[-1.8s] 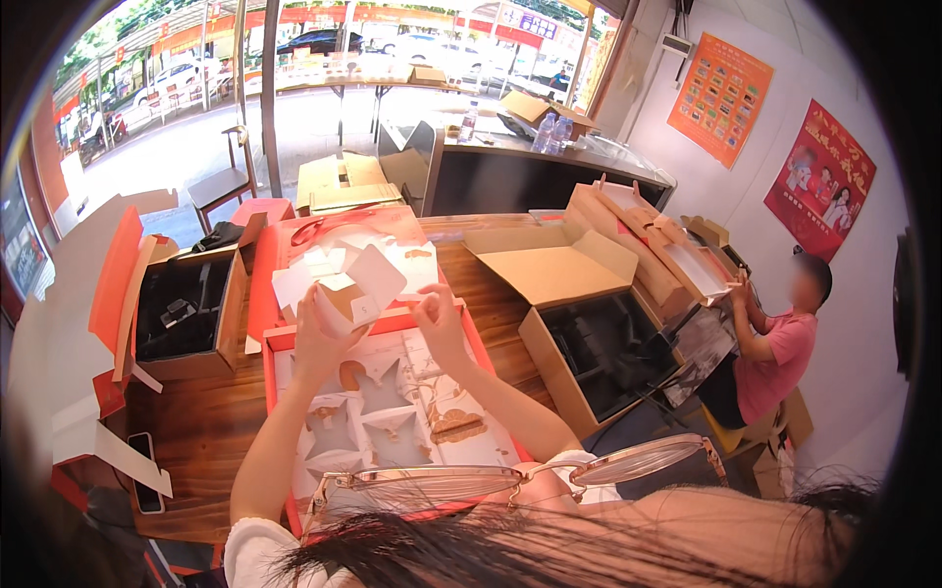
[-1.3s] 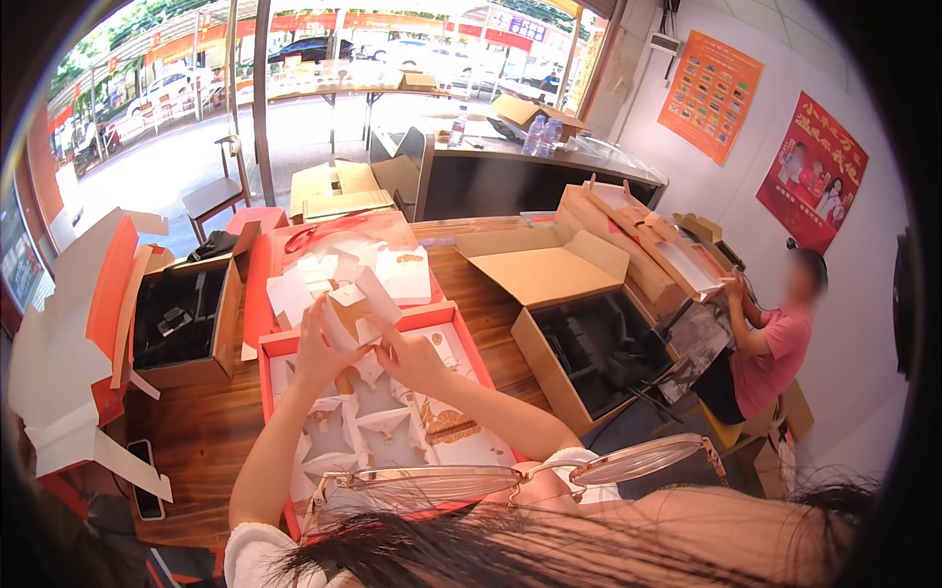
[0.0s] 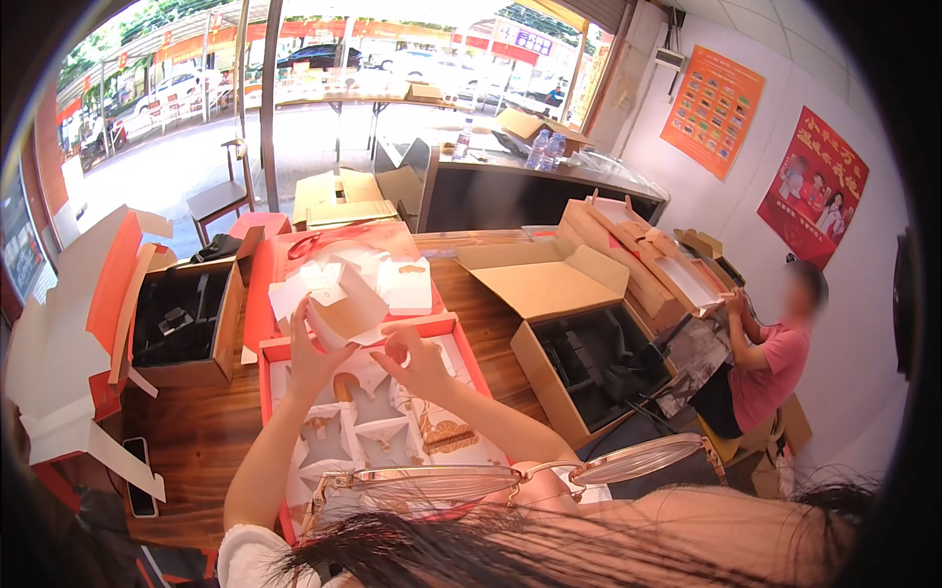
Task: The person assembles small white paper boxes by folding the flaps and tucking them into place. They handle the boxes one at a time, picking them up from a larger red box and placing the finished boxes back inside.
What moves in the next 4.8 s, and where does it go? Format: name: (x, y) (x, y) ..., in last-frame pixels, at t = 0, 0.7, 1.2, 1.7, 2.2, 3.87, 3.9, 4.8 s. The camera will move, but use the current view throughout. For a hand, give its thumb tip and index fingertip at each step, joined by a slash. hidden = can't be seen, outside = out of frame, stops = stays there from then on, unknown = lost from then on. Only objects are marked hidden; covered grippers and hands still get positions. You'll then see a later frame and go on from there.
small white paper box with gold pattern and open flaps: (344, 307) (373, 324) (357, 334) (357, 324) (360, 311) (372, 332) (373, 332) (356, 331)
left hand: (358, 345)/(309, 296) (371, 358)/(338, 303) (345, 333)/(341, 310) (308, 319)/(328, 327) (351, 336)/(346, 310) (346, 336)/(319, 294) (351, 341)/(320, 293) (363, 359)/(336, 305)
right hand: (378, 356)/(388, 332) (366, 361)/(378, 321) (373, 361)/(381, 324) (375, 356)/(383, 322) (384, 334)/(390, 317) (395, 326)/(403, 303) (394, 328)/(404, 302) (377, 352)/(380, 314)

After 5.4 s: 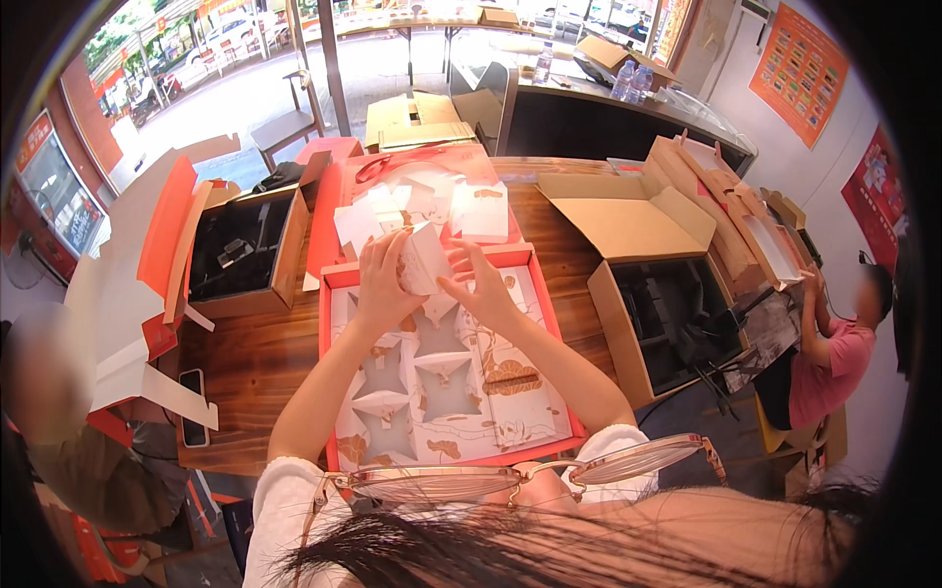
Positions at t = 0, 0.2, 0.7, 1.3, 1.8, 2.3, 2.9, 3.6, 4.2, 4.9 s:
small white paper box with gold pattern and open flaps: (421, 260) (426, 264) (428, 265) (436, 258) (431, 261) (436, 272) (433, 280) (418, 274) (413, 273) (422, 261)
left hand: (429, 288)/(407, 232) (429, 293)/(413, 235) (431, 294)/(420, 238) (434, 294)/(403, 232) (427, 296)/(383, 223) (426, 282)/(398, 227) (431, 288)/(428, 249) (376, 247)/(389, 278) (367, 248)/(371, 282) (366, 235)/(393, 248)
right hand: (441, 282)/(451, 242) (440, 283)/(452, 242) (448, 283)/(461, 239) (475, 247)/(475, 249) (480, 244)/(468, 252) (467, 256)/(470, 246) (460, 264)/(461, 251) (458, 274)/(461, 249) (438, 296)/(454, 268) (447, 276)/(439, 270)

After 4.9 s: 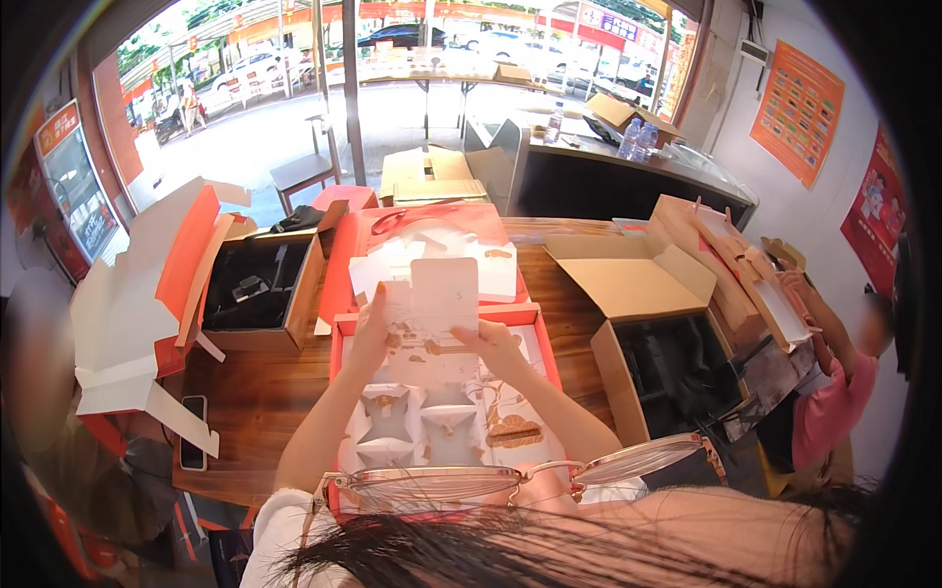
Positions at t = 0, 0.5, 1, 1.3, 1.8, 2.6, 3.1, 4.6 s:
small white paper box with gold pattern and open flaps: (433, 316) (437, 320) (444, 321) (446, 313) (447, 311) (450, 306) (454, 305) (444, 291)
left hand: (381, 287)/(405, 302) (420, 314)/(421, 315) (415, 321)/(419, 317) (420, 313)/(420, 309) (424, 320)/(420, 318) (418, 311)/(414, 301) (427, 322)/(426, 315) (415, 310)/(415, 302)
right hand: (457, 332)/(449, 326) (449, 343)/(441, 334) (447, 350)/(434, 339) (448, 340)/(439, 331) (450, 338)/(440, 329) (446, 338)/(436, 327) (453, 332)/(442, 320) (466, 316)/(457, 328)

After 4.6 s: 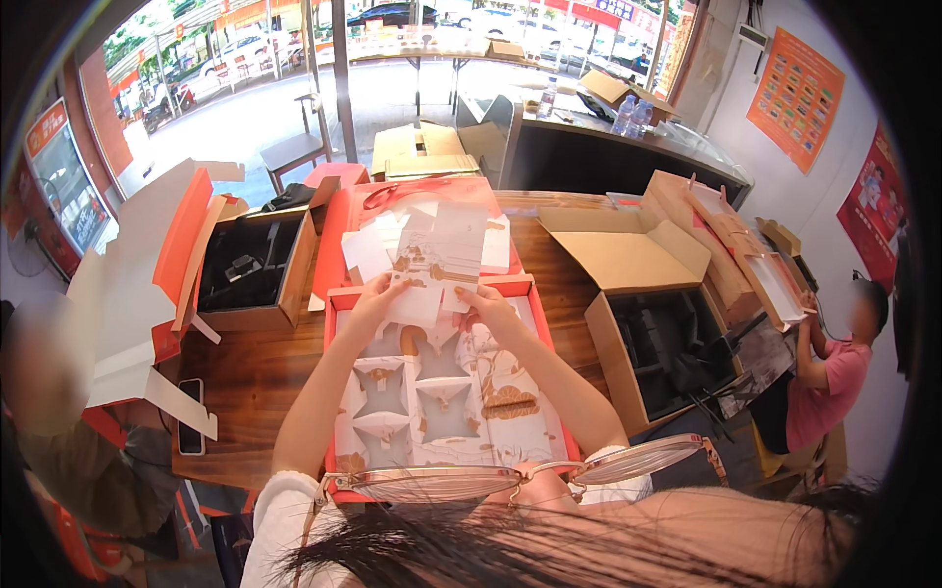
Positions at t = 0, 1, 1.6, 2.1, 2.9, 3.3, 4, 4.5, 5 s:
small white paper box with gold pattern and open flaps: (436, 262) (391, 248) (405, 238) stops
small closed white paper box: (509, 316) (509, 316) (509, 316) (509, 316) (497, 318) (491, 318) (464, 273) (434, 272) (438, 287)
left hand: (408, 283)/(408, 276) (377, 264)/(363, 248) (399, 276)/(390, 252) (414, 297)/(413, 283) (412, 298)/(412, 284) (460, 349)/(466, 328) (460, 302)/(458, 280) (455, 302)/(430, 255) (450, 318)/(426, 256)
right hand: (459, 287)/(450, 300) (448, 299)/(445, 311) (451, 303)/(448, 315) (446, 326)/(446, 329) (472, 353)/(497, 290) (473, 354)/(494, 293) (479, 300)/(487, 243) (463, 301)/(464, 256) (460, 298)/(462, 267)

